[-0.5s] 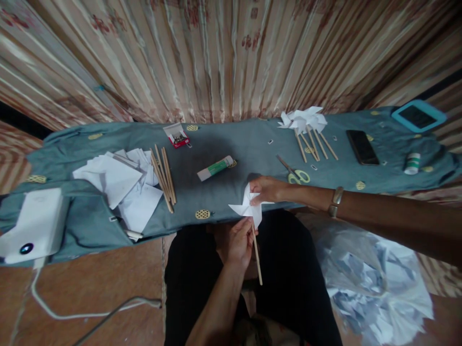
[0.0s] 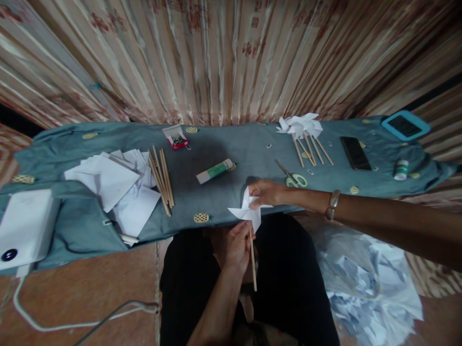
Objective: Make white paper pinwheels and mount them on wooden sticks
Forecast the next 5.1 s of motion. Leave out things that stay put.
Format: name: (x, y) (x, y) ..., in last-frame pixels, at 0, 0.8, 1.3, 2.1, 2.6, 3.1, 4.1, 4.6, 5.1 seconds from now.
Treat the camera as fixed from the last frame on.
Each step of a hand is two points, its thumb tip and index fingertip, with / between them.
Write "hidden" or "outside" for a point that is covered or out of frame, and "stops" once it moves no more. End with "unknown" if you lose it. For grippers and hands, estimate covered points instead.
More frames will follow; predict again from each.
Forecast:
white paper pinwheel on wooden stick: (250, 211) (249, 212) (251, 212) (251, 211) (252, 210) (253, 211) (265, 141) (258, 149) (264, 139)
left hand: (255, 221)/(253, 225) (254, 221)/(253, 226) (256, 220)/(254, 224) (257, 221)/(253, 223) (257, 221)/(255, 223) (258, 222)/(257, 224) (271, 154)/(265, 159) (263, 158)/(257, 163) (266, 166)/(259, 166)
right hand: (250, 210)/(247, 206) (250, 210)/(247, 206) (249, 212)/(248, 205) (251, 213)/(249, 203) (238, 203)/(249, 204) (246, 193)/(252, 198) (273, 179)/(263, 188) (253, 188)/(251, 191) (257, 179)/(255, 182)

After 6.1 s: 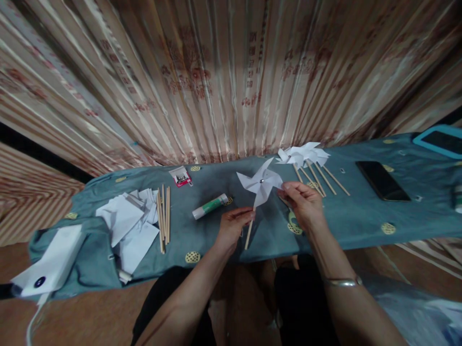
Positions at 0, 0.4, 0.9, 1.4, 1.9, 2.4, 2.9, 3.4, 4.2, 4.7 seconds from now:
white paper pinwheel on wooden stick: (261, 185) (257, 182) (256, 182) (257, 182) (256, 182) (272, 194) (272, 194) (272, 194) (263, 186) (258, 183)
left hand: (258, 212)/(254, 209) (257, 211)/(252, 208) (257, 210)/(251, 207) (257, 211)/(253, 208) (257, 211)/(253, 207) (264, 221)/(261, 217) (265, 223)/(262, 218) (266, 222)/(262, 219) (261, 215)/(256, 212) (256, 211)/(253, 209)
right hand: (284, 186)/(285, 187) (276, 191)/(275, 193) (266, 197)/(267, 201) (259, 200)/(263, 205) (282, 186)/(276, 198) (289, 183)/(281, 188) (284, 187)/(280, 190) (283, 187)/(279, 189) (286, 188)/(282, 188) (274, 195)/(273, 195)

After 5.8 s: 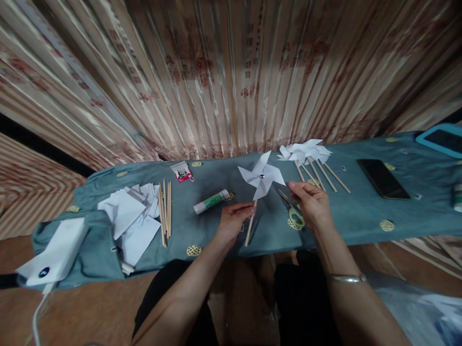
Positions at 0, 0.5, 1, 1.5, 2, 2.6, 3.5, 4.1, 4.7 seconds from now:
right hand: (288, 184)/(289, 188) (282, 187)/(285, 186) (272, 193)/(275, 194) (263, 198)/(269, 202) (261, 198)/(266, 203) (293, 182)/(293, 190) (280, 191)/(284, 191) (268, 197)/(273, 200) (261, 200)/(266, 204)

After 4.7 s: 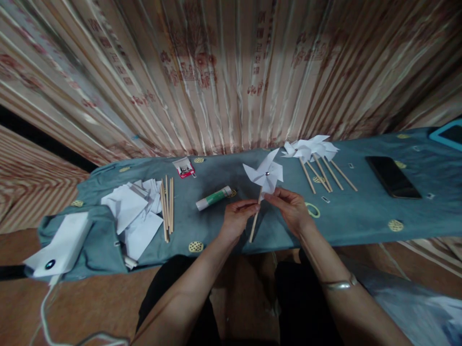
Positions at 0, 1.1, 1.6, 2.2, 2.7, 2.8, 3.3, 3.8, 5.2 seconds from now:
right hand: (264, 196)/(270, 201) (288, 185)/(291, 186) (281, 189)/(285, 194) (275, 194)/(281, 202) (267, 196)/(267, 196) (267, 196)/(267, 198) (297, 183)/(294, 184) (289, 187)/(290, 187) (266, 196)/(271, 203)

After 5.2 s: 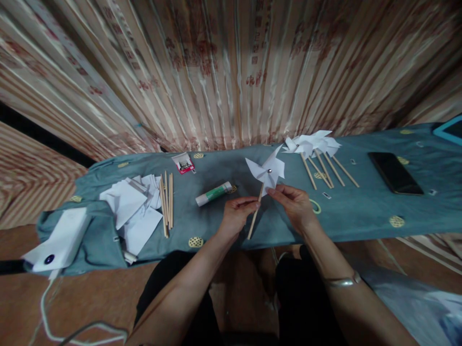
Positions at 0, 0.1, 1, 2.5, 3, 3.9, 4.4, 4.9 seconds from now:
white paper pinwheel on wooden stick: (268, 174) (268, 174) (270, 176) (267, 174) (269, 174) (271, 176) (277, 180) (278, 182)
right hand: (267, 191)/(271, 198) (267, 191)/(271, 197) (286, 181)/(288, 183) (276, 188)/(279, 190) (280, 187)/(283, 189) (281, 183)/(281, 183) (293, 177)/(289, 179) (286, 181)/(284, 181)

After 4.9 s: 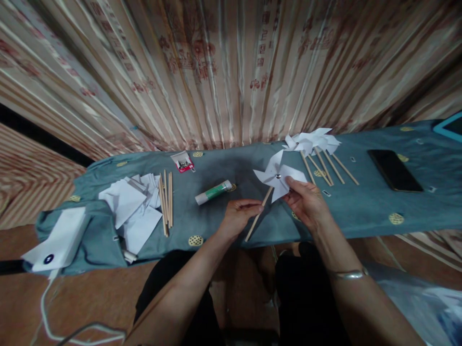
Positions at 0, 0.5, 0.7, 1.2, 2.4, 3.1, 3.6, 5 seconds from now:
white paper pinwheel on wooden stick: (277, 180) (283, 185) (284, 187) (275, 178) (267, 172) (266, 173) (267, 172) (276, 181)
left hand: (268, 208)/(265, 205) (270, 213)/(267, 210) (271, 215)/(267, 212) (265, 206)/(263, 204) (264, 201)/(259, 198) (263, 201)/(260, 199) (264, 201)/(260, 200) (271, 210)/(267, 208)
right hand: (285, 179)/(284, 179) (305, 171)/(295, 174) (299, 174)/(293, 178) (297, 175)/(293, 178) (276, 184)/(278, 188) (272, 186)/(276, 189) (283, 181)/(275, 181) (282, 175)/(280, 173)

